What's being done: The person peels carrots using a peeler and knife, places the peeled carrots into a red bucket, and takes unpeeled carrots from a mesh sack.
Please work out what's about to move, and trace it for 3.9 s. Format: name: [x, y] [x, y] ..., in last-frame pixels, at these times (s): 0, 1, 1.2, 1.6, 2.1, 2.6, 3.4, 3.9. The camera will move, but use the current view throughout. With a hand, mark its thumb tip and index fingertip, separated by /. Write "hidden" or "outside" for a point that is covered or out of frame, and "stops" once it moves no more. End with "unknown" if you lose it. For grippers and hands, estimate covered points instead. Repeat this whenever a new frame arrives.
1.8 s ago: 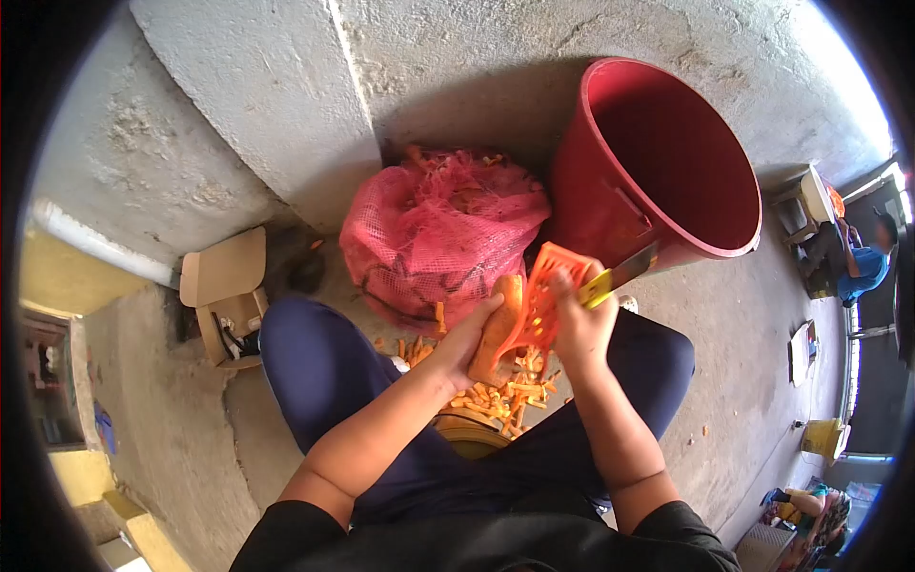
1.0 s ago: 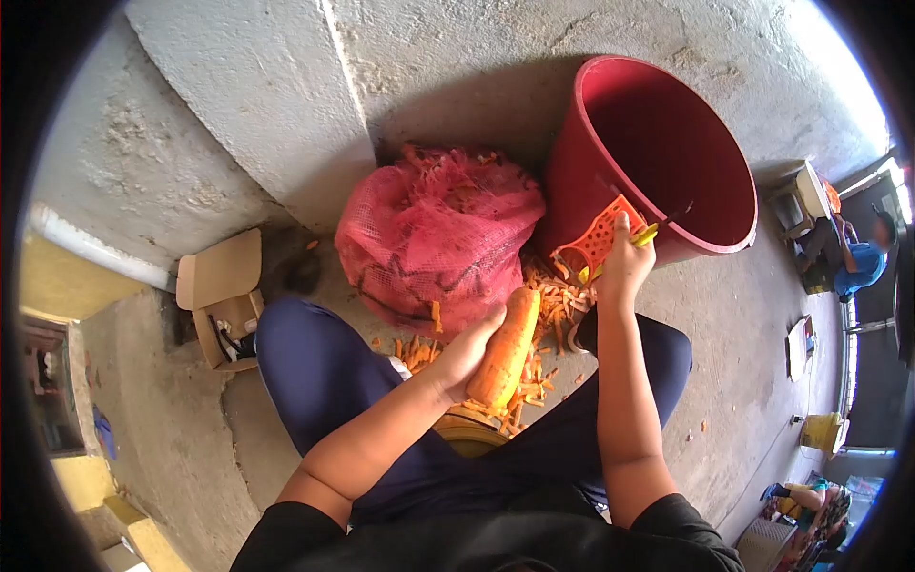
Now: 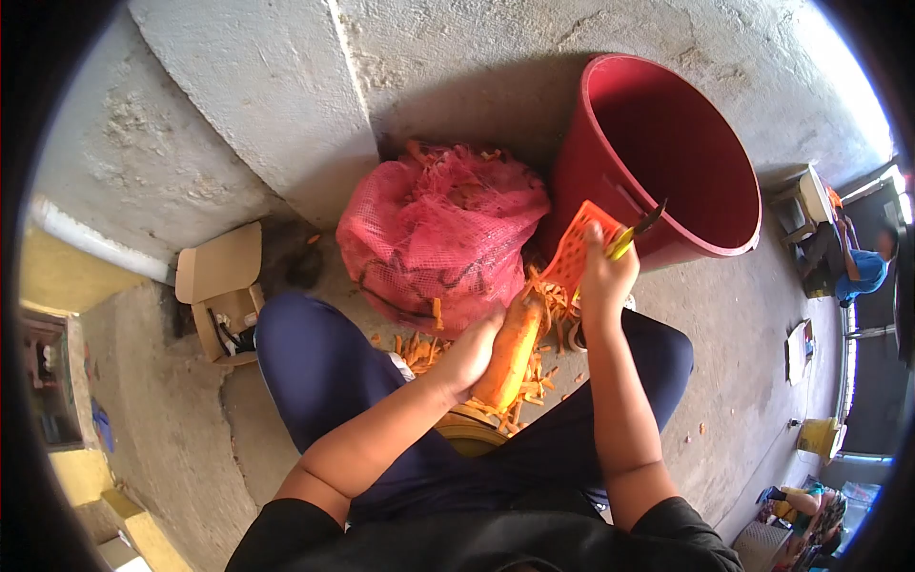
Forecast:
large thick carrot: [510, 350] [497, 324] [497, 324] [494, 324] [489, 320] [489, 314] [508, 340] [494, 342]
orange plastic peeler: [576, 255] [590, 254] [584, 257] [529, 299] [513, 309] [513, 302] [584, 235] [560, 260]
yellow-handled knife: [632, 236] [647, 241] [639, 241] [599, 268] [576, 284] [571, 269] [645, 220] [623, 241]
left hand: [500, 306]/[532, 323] [519, 334]/[509, 281] [529, 337]/[504, 277] [485, 288]/[513, 292] [484, 285]/[515, 289] [485, 279]/[518, 283] [499, 297]/[526, 317] [489, 292]/[523, 314]
right hand: [595, 224]/[593, 235] [613, 226]/[608, 227] [601, 230]/[600, 237] [548, 259]/[547, 259] [526, 273]/[533, 272] [526, 264]/[528, 266] [612, 207]/[611, 225] [579, 227]/[575, 231]

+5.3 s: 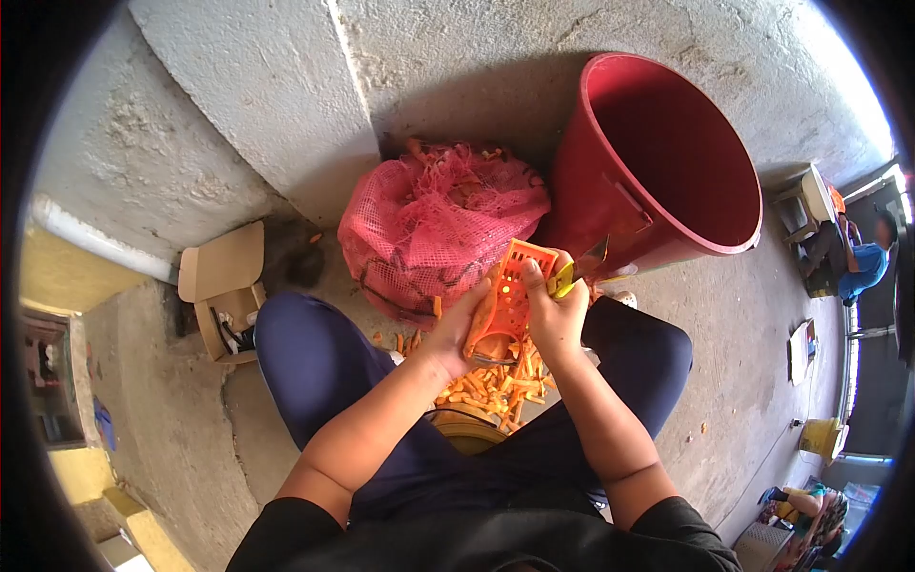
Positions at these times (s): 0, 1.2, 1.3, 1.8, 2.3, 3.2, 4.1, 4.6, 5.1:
large thick carrot: [482, 317] [484, 321] [485, 321] [516, 356] [489, 317] [485, 325] [507, 339] [480, 320] [482, 319]
orange plastic peeler: [510, 299] [510, 305] [511, 304] [615, 229] [516, 303] [511, 308] [615, 233] [508, 306] [507, 302]
yellow-handled knife: [573, 272] [573, 279] [574, 280] [662, 229] [578, 286] [570, 290] [669, 227] [569, 282] [563, 271]
left hand: [482, 276]/[516, 284] [490, 285]/[519, 287] [491, 287]/[520, 288] [514, 316]/[537, 342] [484, 283]/[516, 284] [488, 289]/[518, 292] [492, 298]/[527, 321] [479, 281]/[509, 286] [480, 280]/[516, 286]
right hand: [527, 261]/[528, 265] [526, 266]/[529, 263] [526, 264]/[530, 266] [642, 203]/[638, 220] [532, 269]/[535, 265] [527, 269]/[531, 270] [647, 206]/[640, 221] [522, 269]/[525, 271] [524, 261]/[528, 265]

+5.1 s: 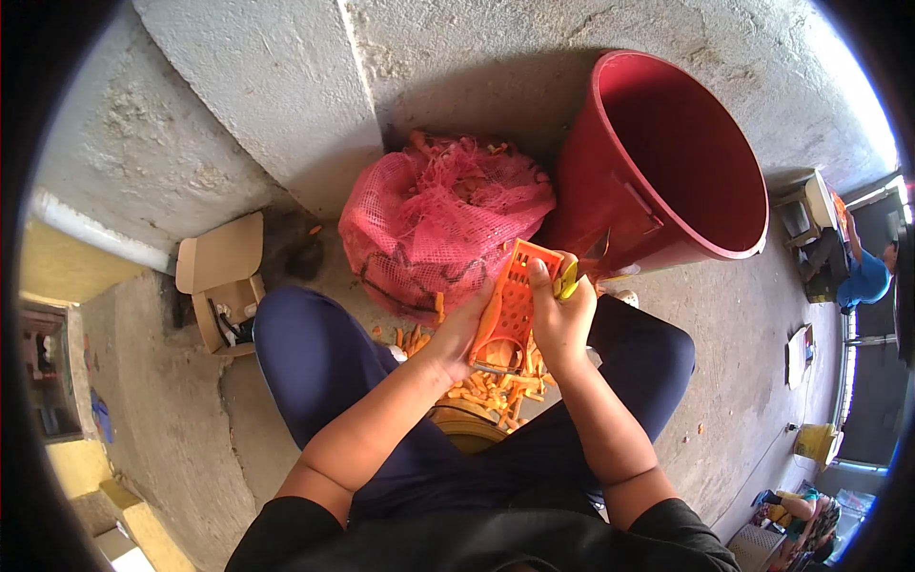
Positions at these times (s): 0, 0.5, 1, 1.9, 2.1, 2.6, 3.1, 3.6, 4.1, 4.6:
large thick carrot: [488, 319] [492, 309] [495, 307] [491, 310] [486, 309] [486, 321] [510, 332] [489, 308] [486, 317] [507, 330]
orange plastic peeler: [515, 303] [520, 302] [523, 291] [569, 269] [515, 302] [510, 302] [582, 237] [522, 292] [509, 301] [567, 239]
yellow-handled knife: [573, 273] [586, 268] [583, 263] [634, 249] [574, 274] [566, 272] [639, 223] [586, 268] [566, 270] [621, 216]
left hand: [486, 279]/[523, 286] [484, 277]/[519, 281] [480, 277]/[519, 285] [482, 281]/[505, 283] [478, 277]/[511, 283] [487, 281]/[519, 288] [498, 293]/[531, 316] [481, 280]/[509, 287] [482, 282]/[515, 286] [495, 289]/[526, 313]
right hand: [534, 262]/[537, 266] [540, 260]/[539, 262] [543, 252]/[545, 254] [593, 237]/[589, 244] [532, 265]/[532, 265] [526, 263]/[527, 266] [609, 211]/[607, 227] [542, 256]/[540, 261] [530, 260]/[531, 267] [590, 207]/[583, 221]

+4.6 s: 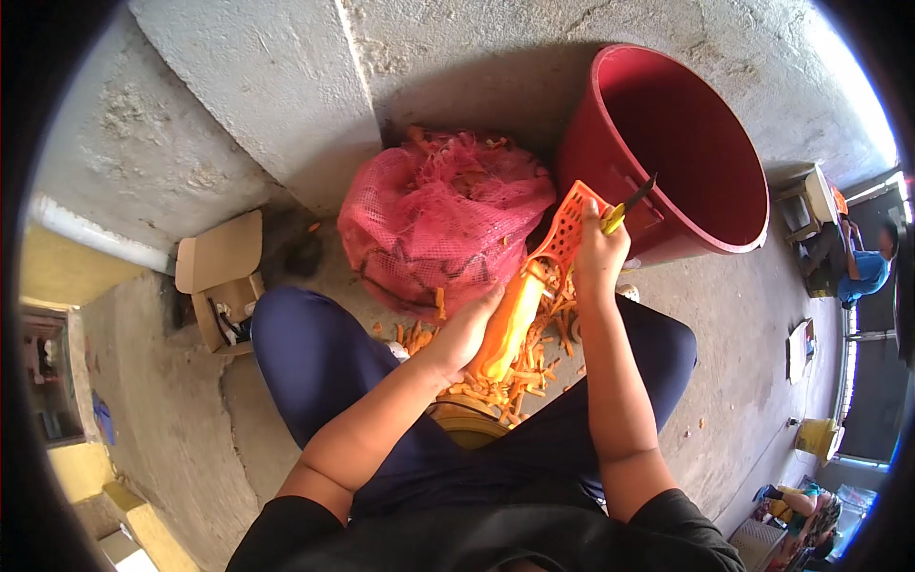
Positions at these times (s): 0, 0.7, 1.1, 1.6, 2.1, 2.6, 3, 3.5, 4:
large thick carrot: [508, 326] [468, 283] [477, 286] [511, 344] [509, 326] [495, 303] [489, 301] [475, 276] [475, 279]
orange plastic peeler: [568, 233] [531, 323] [527, 347] [520, 367] [522, 351] [526, 331] [518, 335] [502, 337] [502, 339]
yellow-handled knife: [622, 210] [537, 282] [515, 290] [509, 293] [513, 272] [545, 262] [532, 276] [504, 290] [505, 292]
left hand: [495, 285]/[527, 308] [486, 306]/[464, 282] [489, 299]/[480, 280] [517, 356]/[518, 331] [524, 345]/[531, 309] [483, 329]/[491, 283] [496, 332]/[483, 294] [477, 295]/[471, 262] [471, 296]/[470, 261]
right hand: [590, 201]/[583, 216] [523, 290]/[537, 291] [510, 304]/[524, 305] [507, 306]/[515, 305] [495, 298]/[484, 295] [522, 275]/[513, 276] [513, 280]/[519, 284] [499, 302]/[510, 304] [500, 299]/[508, 303]

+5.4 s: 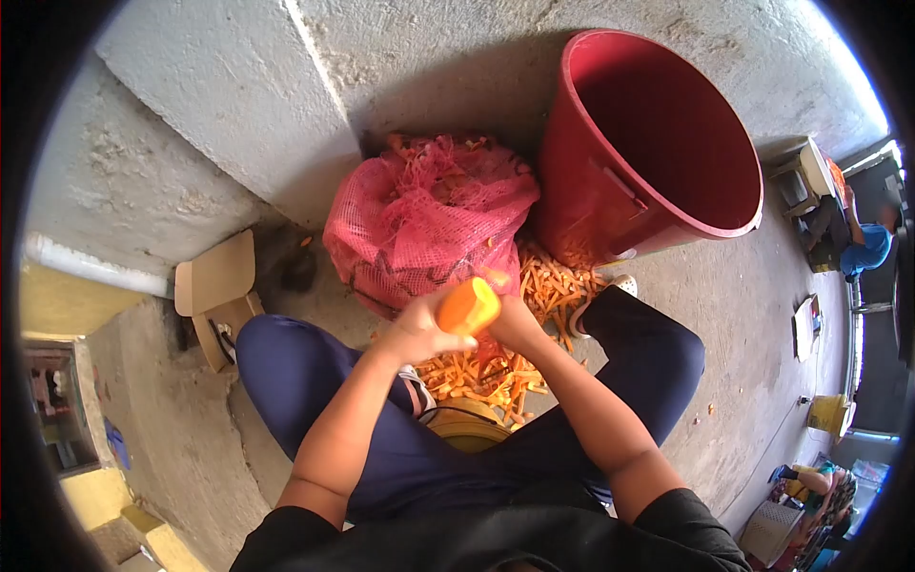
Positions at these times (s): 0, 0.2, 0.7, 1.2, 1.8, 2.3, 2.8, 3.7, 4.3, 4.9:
large thick carrot: [466, 309] [490, 321] [670, 175] hidden hidden hidden hidden hidden hidden hidden
orange plastic peeler: [486, 347] [486, 358] [485, 391] [506, 383] [571, 380] [556, 365] [551, 366] [537, 355] stops
yellow-handled knife: hidden hidden hidden [465, 346] [571, 337] [553, 327] [548, 325] [521, 320] [528, 312] [537, 311]
smaller tapered carrot: hidden hidden hidden hidden hidden hidden hidden hidden [439, 190] [401, 228]
left hand: [477, 343]/[477, 297] [499, 363]/[504, 312] [674, 195]/[696, 166] [619, 184]/[631, 151] [427, 248]/[432, 244] [422, 269]/[428, 263] [426, 270]/[439, 257] [434, 240]/[443, 229] [446, 202]/[431, 173] [362, 235]/[367, 224]
right hand: [482, 319]/[485, 315] [464, 336]/[456, 322] [441, 350]/[429, 328] [471, 358]/[473, 346] [559, 347]/[570, 347] [547, 334]/[557, 332] [542, 333]/[551, 330] [527, 330]/[534, 324] stops

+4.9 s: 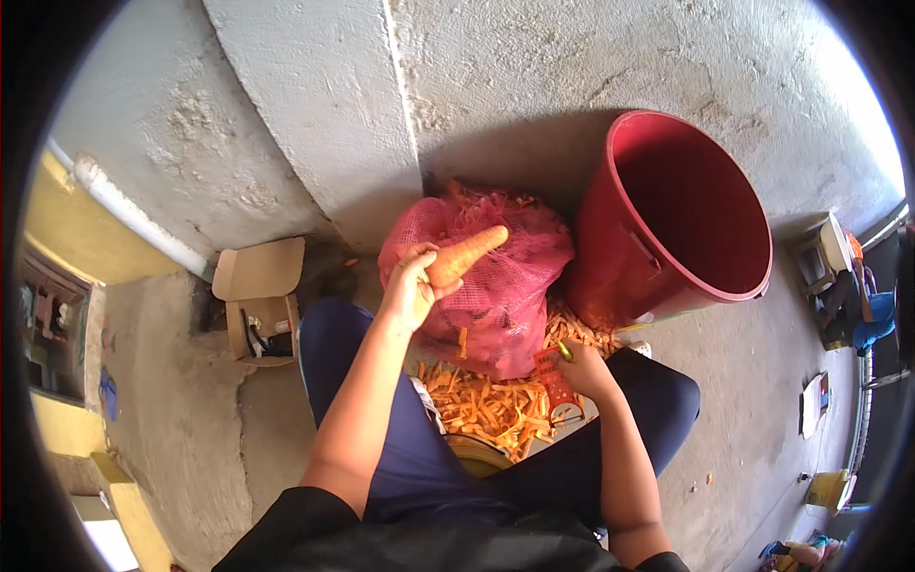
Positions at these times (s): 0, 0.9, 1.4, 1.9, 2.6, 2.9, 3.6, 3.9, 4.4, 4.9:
orange plastic peeler: [556, 386] [539, 370] [553, 366] [506, 384] [494, 388] [523, 367] [511, 382] [534, 338] [563, 340] [555, 312]
yellow-handled knife: [562, 347] [570, 347] [582, 334] [527, 339] [506, 356] [558, 334] [529, 347] [550, 329] [594, 320] [596, 279]
smaller tapered carrot: [463, 256] [526, 345] [485, 326] [479, 319] [501, 328] [484, 325] [493, 327] [510, 356] [496, 342] [507, 359]
left hand: [431, 254]/[436, 248] [491, 331]/[509, 330] [488, 313]/[484, 305] [469, 318]/[460, 307] [482, 323]/[478, 314] [465, 309]/[472, 304] [474, 303]/[482, 308] [495, 322]/[500, 335] [482, 310]/[508, 324] [511, 329]/[522, 337]
right hand: [553, 357]/[559, 357] [550, 342]/[543, 344] [563, 332]/[556, 335] [509, 353]/[508, 355] [501, 369]/[507, 373] [533, 339]/[529, 342] [520, 349]/[529, 339] [539, 334]/[540, 336] [578, 312]/[572, 318] [563, 280]/[558, 279]

